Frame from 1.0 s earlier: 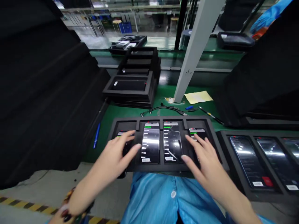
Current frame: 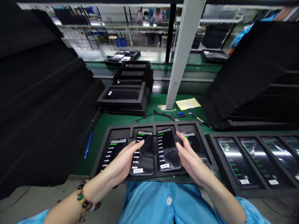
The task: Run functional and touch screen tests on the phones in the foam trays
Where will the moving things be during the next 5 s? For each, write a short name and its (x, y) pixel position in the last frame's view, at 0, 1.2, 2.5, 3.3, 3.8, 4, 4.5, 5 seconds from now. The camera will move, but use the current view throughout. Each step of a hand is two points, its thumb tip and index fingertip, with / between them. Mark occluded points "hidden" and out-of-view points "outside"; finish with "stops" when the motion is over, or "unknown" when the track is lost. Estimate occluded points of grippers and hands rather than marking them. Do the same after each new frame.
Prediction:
black smartphone: (168, 149) (172, 163) stops
bunch of short black cables: (156, 115) (150, 113) (284, 206) (223, 206) (216, 202) (217, 196) (224, 192) (216, 188)
right hand: (177, 142)/(175, 132) (156, 112)/(157, 111) outside/(270, 217) (240, 207)/(229, 208) (221, 202)/(220, 211) (226, 199)/(222, 208) (224, 196)/(221, 207) (215, 192)/(211, 195)

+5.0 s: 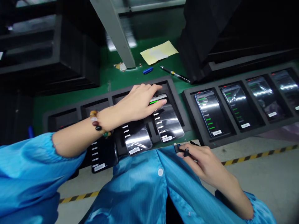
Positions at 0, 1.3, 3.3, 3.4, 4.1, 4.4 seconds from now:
bunch of short black cables: (183, 150) (180, 144) hidden (168, 179) (152, 159) (152, 158)
left hand: (166, 103)/(164, 90) (171, 101)/(167, 91) (129, 129)/(133, 104) (131, 134)/(135, 106) (127, 130)/(128, 105) (128, 127)/(129, 103)
right hand: (181, 155)/(178, 157) (178, 147)/(176, 151) unknown

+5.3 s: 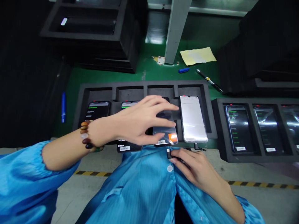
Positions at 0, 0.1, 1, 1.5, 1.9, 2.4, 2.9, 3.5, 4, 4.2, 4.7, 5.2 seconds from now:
bunch of short black cables: (177, 154) (176, 154) (175, 153) (176, 153) (176, 152) (176, 152) (176, 152) (178, 150) (161, 176) (148, 172) (145, 161) (144, 155)
left hand: (161, 133)/(173, 127) (160, 120)/(171, 110) (165, 128)/(169, 100) (167, 122)/(169, 99) (169, 124)/(171, 99) (163, 131)/(170, 102) (166, 125)/(170, 101) (163, 120)/(168, 95) (126, 110)/(130, 88) (121, 119)/(126, 96) (125, 136)/(132, 106) (128, 122)/(133, 99)
right hand: (173, 161)/(170, 157) (173, 161)/(169, 157) (172, 159)/(168, 155) (171, 158)/(167, 154) (171, 158)/(168, 154) (171, 159)/(167, 154) (172, 157)/(167, 153) (185, 166)/(177, 152) (150, 190)/(141, 169) (137, 185)/(139, 172) (131, 172)/(142, 171) (130, 164)/(140, 165)

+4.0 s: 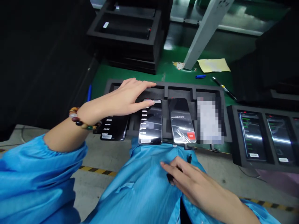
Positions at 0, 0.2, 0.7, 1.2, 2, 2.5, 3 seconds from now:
black foam tray: (165, 112) (165, 112) (165, 112) (165, 112) (164, 111) (165, 108) (172, 101)
black smartphone: (114, 124) (114, 124) (114, 124) (114, 124) (121, 113) (136, 97) (132, 94)
black smartphone: (151, 122) (151, 122) (150, 122) (150, 122) (152, 120) (155, 109) (158, 105)
black smartphone: (182, 121) (182, 121) (182, 121) (182, 121) (182, 120) (180, 113) (186, 107)
black smartphone: (210, 121) (210, 121) (210, 121) (210, 121) (212, 118) (212, 112) (215, 109)
bunch of short black cables: (177, 171) (163, 167) (159, 156) (158, 150) (171, 148) (177, 140) (181, 134)
left hand: (153, 103)/(156, 85) (147, 111)/(151, 92) (147, 128)/(156, 102) (152, 115)/(155, 96) (99, 100)/(100, 87) unknown
right hand: (173, 180)/(162, 160) (158, 174)/(156, 165) (152, 162)/(159, 164) (151, 155)/(157, 158) (233, 127)/(231, 116) (222, 125)/(231, 109) (204, 136)/(197, 125)

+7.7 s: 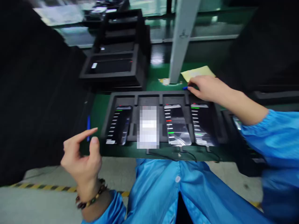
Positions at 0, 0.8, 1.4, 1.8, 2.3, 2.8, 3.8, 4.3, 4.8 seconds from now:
blue stylus pen: (88, 126) (156, 118) (262, 165) (181, 152) (167, 148) (169, 148) (207, 150) (206, 149) (209, 148)
left hand: (95, 137)/(94, 130) (148, 138)/(142, 123) (155, 143)/(157, 143) (140, 152)/(140, 156) (140, 157)/(139, 160) (140, 156)/(138, 160) (139, 152)/(138, 159) stops
right hand: (190, 88)/(190, 87) (161, 128)/(151, 124) (219, 140)/(226, 145) (154, 141)/(166, 147) (149, 140)/(159, 147) (151, 141)/(161, 148) (187, 136)/(200, 149) (188, 137)/(201, 149) (190, 135)/(202, 148)

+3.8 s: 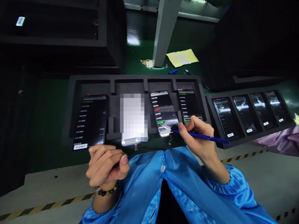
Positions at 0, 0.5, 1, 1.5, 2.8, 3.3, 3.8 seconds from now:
blue stylus pen: (202, 136) (201, 136) (203, 134) (232, 128) (235, 130) (210, 85) (214, 80)
right hand: (179, 124)/(192, 136) (180, 126)/(193, 136) (181, 123)/(194, 134) (203, 116)/(217, 129) (207, 119)/(219, 130) (215, 85)/(204, 80) (203, 131)/(208, 131)

